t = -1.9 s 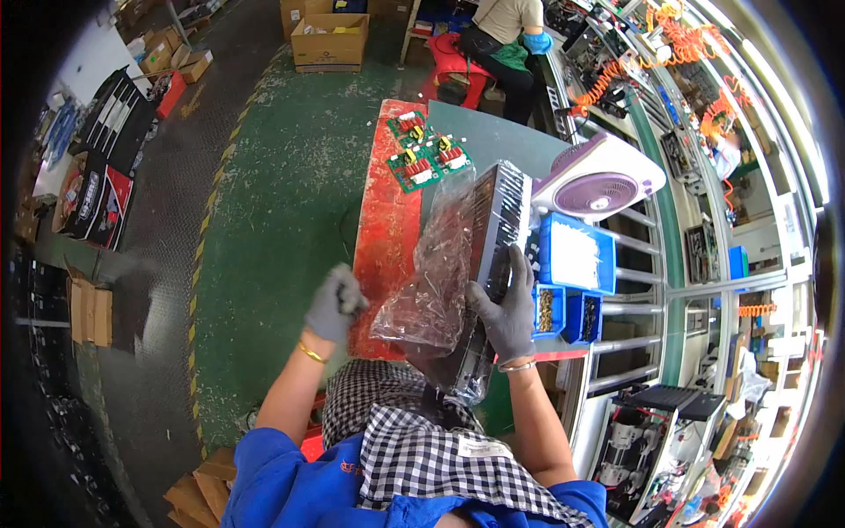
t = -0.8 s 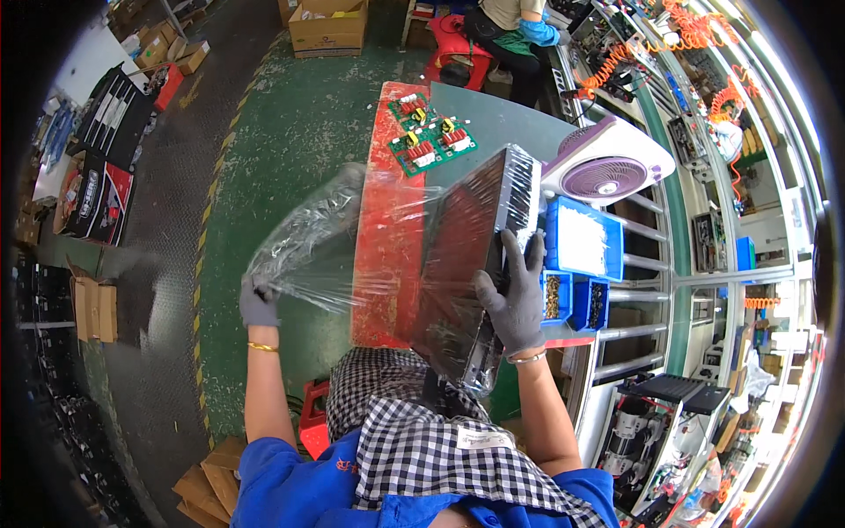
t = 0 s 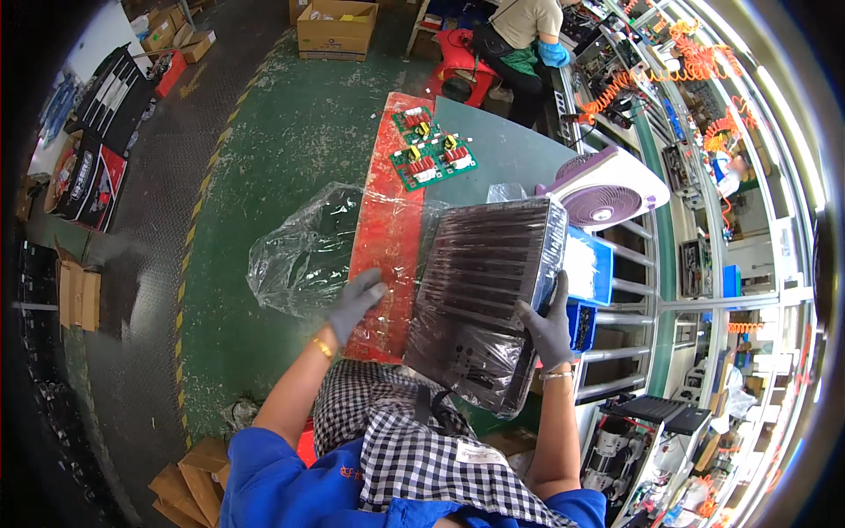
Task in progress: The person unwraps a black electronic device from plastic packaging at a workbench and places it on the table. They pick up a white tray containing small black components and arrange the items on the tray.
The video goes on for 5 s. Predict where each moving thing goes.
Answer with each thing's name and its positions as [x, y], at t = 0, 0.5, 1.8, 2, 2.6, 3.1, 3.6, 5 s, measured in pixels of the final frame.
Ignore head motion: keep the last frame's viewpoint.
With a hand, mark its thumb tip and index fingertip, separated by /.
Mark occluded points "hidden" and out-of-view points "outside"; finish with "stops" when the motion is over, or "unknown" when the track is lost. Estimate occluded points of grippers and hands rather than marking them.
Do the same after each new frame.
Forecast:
black slatted device panel: [486, 301] [484, 296] [416, 271] [422, 266] [373, 293] [375, 288] [378, 281] [442, 294]
clear plastic wrap: [323, 257] [333, 252] [366, 322] [363, 326] [295, 301] [318, 309] [341, 272] [397, 245]
left hand: [380, 285]/[379, 276] [423, 270]/[418, 271] [335, 326]/[331, 315] [343, 334]/[335, 329] [268, 280]/[283, 281] [318, 306]/[321, 296] [326, 263]/[323, 258] [430, 115]/[435, 106]
right hand: [519, 305]/[562, 272] [515, 304]/[557, 269] [458, 289]/[470, 214] [467, 253]/[478, 201] [433, 279]/[431, 269] [420, 312]/[452, 291] [411, 306]/[435, 283] [455, 295]/[446, 273]

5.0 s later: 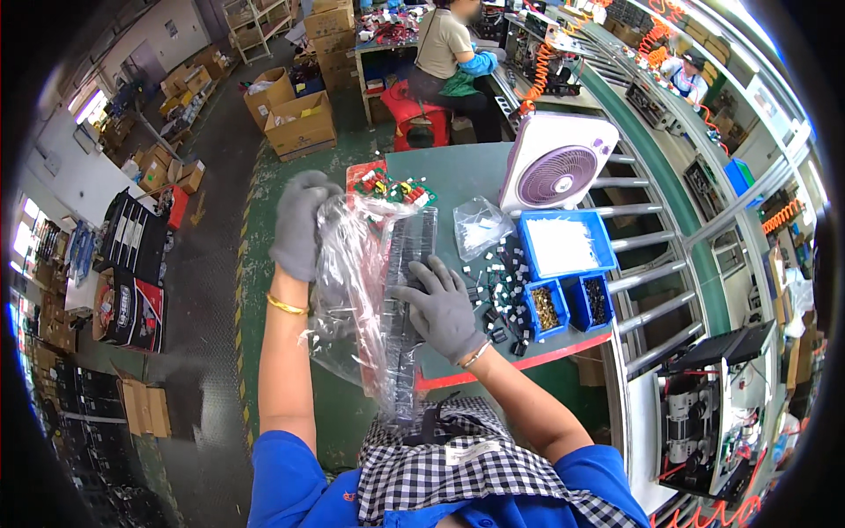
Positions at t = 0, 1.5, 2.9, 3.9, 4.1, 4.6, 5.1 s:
black slatted device panel: [403, 310] [403, 324] [405, 334] [423, 327] [428, 326] [430, 317] [458, 318]
clear plastic wrap: [354, 284] [359, 326] [362, 347] [370, 313] [377, 312] [379, 332] [397, 331]
left hand: [316, 185]/[325, 176] [393, 392]/[388, 379] [396, 418]/[394, 408] [323, 364]/[322, 368] [325, 336]/[309, 327] [411, 310]/[382, 288] [414, 308]/[408, 310]
right hand: [415, 308]/[399, 292] [394, 308]/[382, 291] [400, 302]/[392, 291] [437, 307]/[431, 296] [443, 311]/[444, 298] [449, 317]/[459, 289] [497, 301]/[504, 283]

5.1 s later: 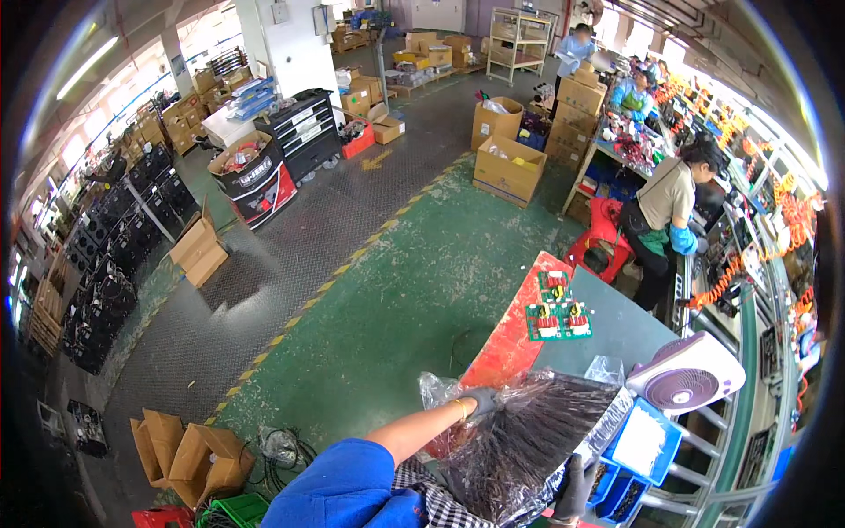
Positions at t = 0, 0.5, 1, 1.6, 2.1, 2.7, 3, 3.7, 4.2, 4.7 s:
black slatted device panel: [535, 442] [546, 452] [526, 445] [485, 421] [474, 409] stops
clear plastic wrap: [475, 409] [482, 414] [466, 400] [418, 396] [414, 385] [411, 397] [414, 408] [412, 418] [410, 419] [396, 421]
left hand: [506, 405]/[496, 401] [494, 398]/[489, 396] [462, 393]/[478, 388] [430, 402]/[431, 375] [402, 389]/[400, 380] [407, 390]/[401, 386] [422, 433]/[411, 427] [403, 450]/[394, 448] [404, 449]/[399, 440] [418, 452]/[412, 445]
right hand: [581, 457]/[591, 445] [592, 471]/[586, 464] [587, 461]/[580, 450] [555, 415]/[543, 409] [505, 424]/[523, 403] [505, 422]/[519, 401] stops

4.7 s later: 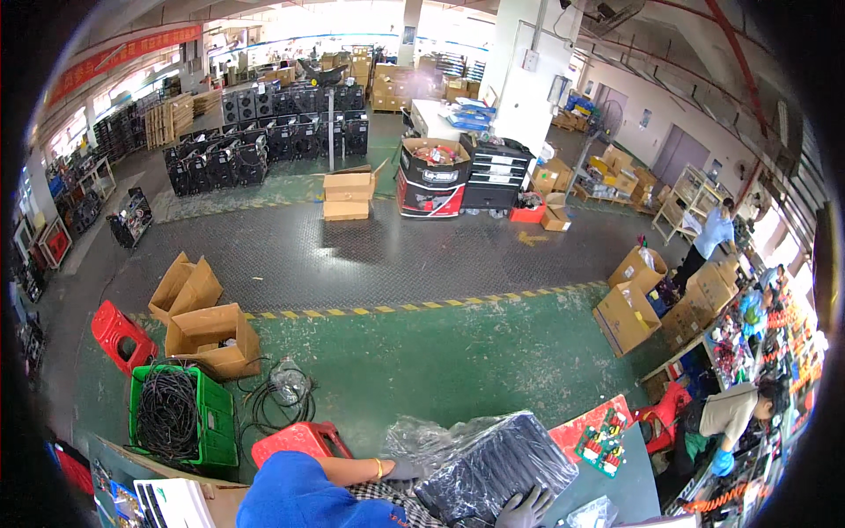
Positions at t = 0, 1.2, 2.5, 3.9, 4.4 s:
clear plastic wrap: [429, 442] [431, 452] [447, 438] [469, 439] [460, 436]
left hand: [426, 476]/[422, 469] [429, 474]/[423, 471] [417, 450]/[414, 447] [530, 411]/[525, 405] [497, 422]/[488, 422]

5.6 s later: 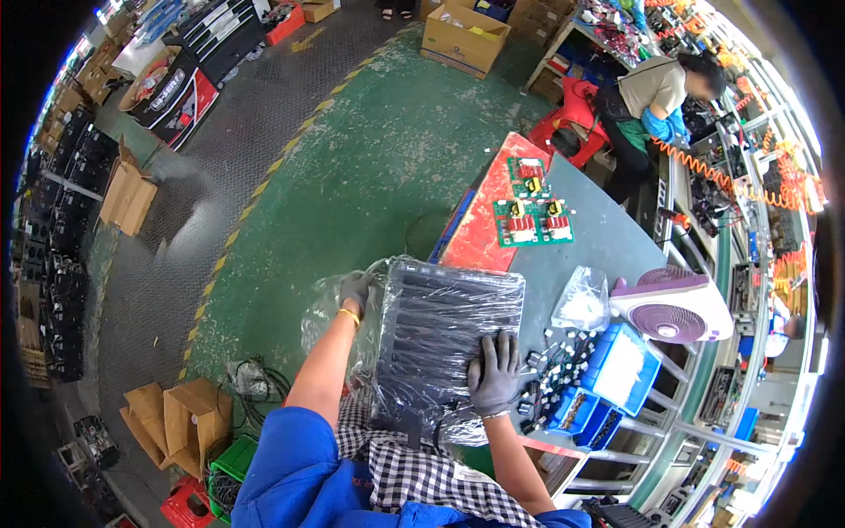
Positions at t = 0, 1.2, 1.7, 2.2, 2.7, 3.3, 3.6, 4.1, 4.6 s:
black slatted device panel: [449, 350] [439, 341] [439, 328] [518, 366] [574, 389] [567, 385] [563, 382] [547, 368] [537, 363]
clear plastic wrap: [346, 323] [391, 328] [422, 319] [485, 392] [463, 358] [408, 318] [423, 318] stops
left hand: [371, 271]/[370, 274] [363, 317]/[382, 320] [372, 284]/[400, 291] [504, 345]/[501, 336] [521, 409]/[540, 359] [388, 313]/[380, 279] [471, 342]/[467, 315] [517, 350]/[504, 317] [519, 362]/[521, 328]
right hand: [477, 363]/[490, 339] [497, 369]/[521, 358] [487, 357]/[491, 354] [554, 373]/[542, 351] [560, 386]/[622, 363] [578, 390]/[627, 369] [604, 384]/[624, 366] [591, 388]/[572, 373] [553, 357]/[535, 339]

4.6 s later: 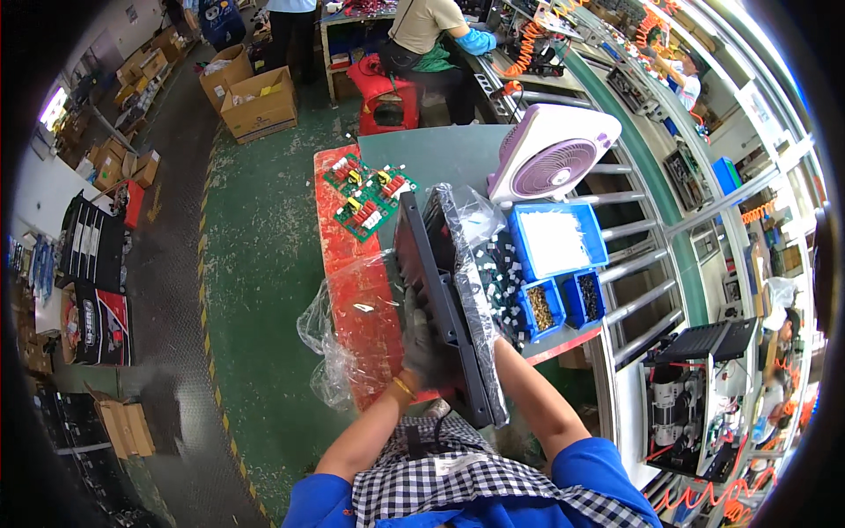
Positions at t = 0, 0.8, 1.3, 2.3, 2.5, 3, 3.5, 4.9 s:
black slatted device panel: [446, 301] [395, 329] [402, 326] [413, 324] stops
small black wired component: hidden hidden hidden [485, 355] [485, 355] [485, 355] [484, 332] [567, 470]
left hand: [424, 314]/[415, 287] [419, 335]/[395, 306] [415, 338]/[392, 307] [464, 324]/[465, 296] [484, 313]/[490, 282] [479, 301]/[481, 294] [472, 316]/[481, 312] [565, 464]/[571, 461]
right hand: [460, 285]/[434, 285] [423, 339]/[408, 332] [447, 314]/[446, 299] [486, 345]/[488, 333] [499, 349]/[504, 338] [499, 357]/[509, 348] [480, 359]/[486, 344] outside

